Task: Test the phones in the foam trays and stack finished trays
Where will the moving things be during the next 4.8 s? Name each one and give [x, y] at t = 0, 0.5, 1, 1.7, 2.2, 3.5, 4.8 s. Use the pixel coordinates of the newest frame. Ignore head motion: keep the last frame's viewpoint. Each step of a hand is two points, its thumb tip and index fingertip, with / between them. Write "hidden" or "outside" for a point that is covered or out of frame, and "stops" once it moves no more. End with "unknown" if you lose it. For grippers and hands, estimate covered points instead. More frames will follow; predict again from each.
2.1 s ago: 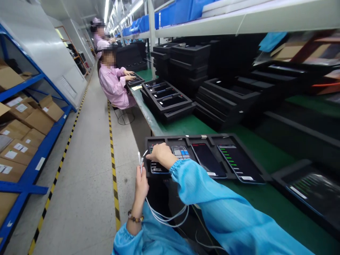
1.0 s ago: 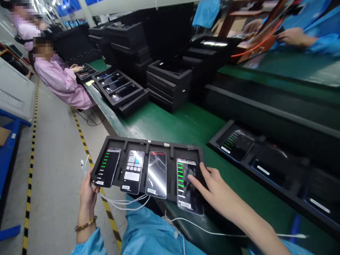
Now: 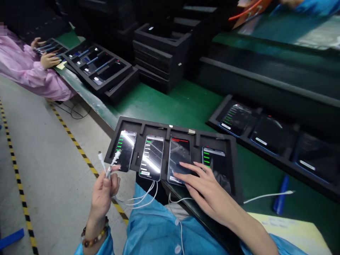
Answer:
bunch of white charging cables: [129, 198] [157, 203] [167, 212] [172, 205] [171, 202] [180, 211] [201, 219]
left hand: [108, 179]/[120, 170] [151, 189]/[159, 189] [170, 193]/[174, 193] [177, 194]/[179, 196] [181, 196]/[181, 195] [212, 211]/[207, 213] [244, 214]/[229, 210]
right hand: [187, 184]/[172, 177] [195, 175]/[184, 162] [206, 185]/[193, 170] [193, 174]/[184, 161] [193, 173]/[183, 159] [227, 155]/[216, 144] [221, 155]/[213, 153]

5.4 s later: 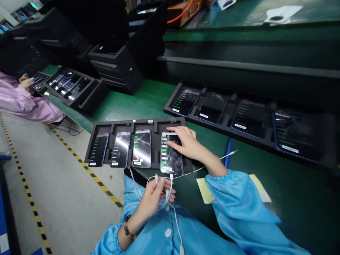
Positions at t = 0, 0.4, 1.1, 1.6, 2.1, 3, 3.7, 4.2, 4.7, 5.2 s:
bunch of white charging cables: [157, 188] [157, 192] [140, 199] [138, 198] [137, 200] [128, 202] [121, 201] [118, 198] stops
left hand: [165, 178]/[170, 186] [170, 196]/[177, 199] [138, 174]/[146, 171] [141, 172]/[150, 173] [140, 168]/[149, 171] [111, 172]/[122, 176] [116, 168]/[126, 169] stops
right hand: [168, 142]/[166, 131] [166, 152]/[165, 131] [140, 140]/[140, 131] [136, 141]/[136, 131] [139, 152]/[136, 134] [141, 153]/[136, 132] [116, 140]/[118, 135] [122, 138]/[118, 136] [121, 154]/[117, 137] [118, 151]/[118, 137]

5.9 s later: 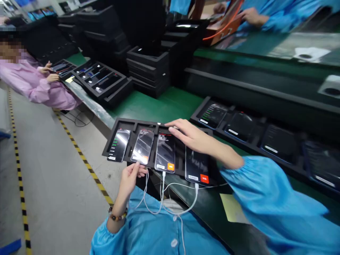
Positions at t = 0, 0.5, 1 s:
bunch of white charging cables: [159, 202] [165, 196] [165, 196]
left hand: [142, 161]/[145, 169] [139, 134]/[134, 135] [214, 71]/[209, 84]
right hand: [168, 132]/[162, 129] [212, 178]/[203, 173] [194, 188]/[195, 184]

